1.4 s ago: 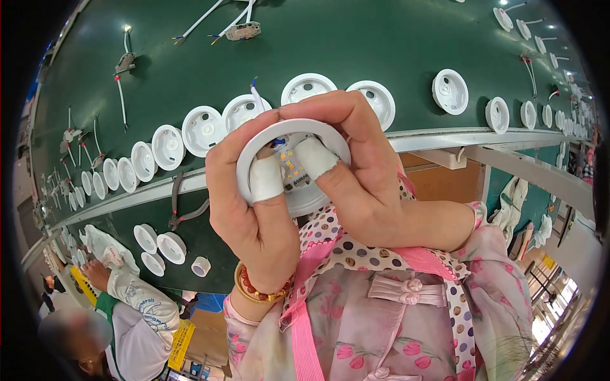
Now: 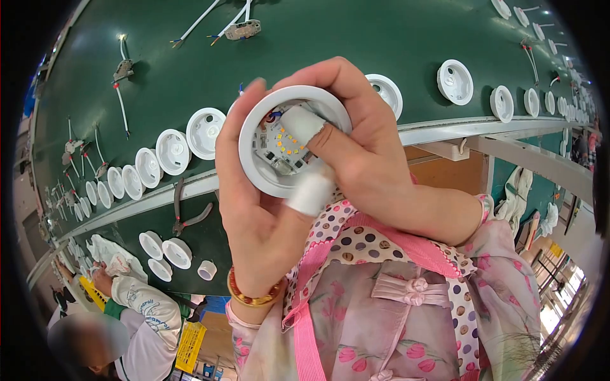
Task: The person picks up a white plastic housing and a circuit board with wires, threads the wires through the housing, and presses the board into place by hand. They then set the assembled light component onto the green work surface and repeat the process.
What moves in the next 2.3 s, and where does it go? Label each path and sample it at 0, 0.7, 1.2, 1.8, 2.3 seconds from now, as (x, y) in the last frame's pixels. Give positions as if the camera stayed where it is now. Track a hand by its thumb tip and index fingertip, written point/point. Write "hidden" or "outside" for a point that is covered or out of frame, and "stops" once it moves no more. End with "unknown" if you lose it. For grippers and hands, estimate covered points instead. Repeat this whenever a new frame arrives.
white round plastic housing: (295, 142) (260, 161) (264, 170) (263, 179) (247, 182)
LED circuit board with wires: (288, 143) (259, 159) (261, 167) (259, 182) (245, 176)
left hand: (308, 168)/(254, 99) (312, 202)/(225, 114) (316, 209)/(218, 126) (264, 195)/(202, 147) (293, 205)/(198, 152)
right hand: (300, 130)/(286, 94) (295, 130)/(258, 96) (283, 189)/(249, 137) (242, 173)/(236, 153) (241, 190)/(233, 161)

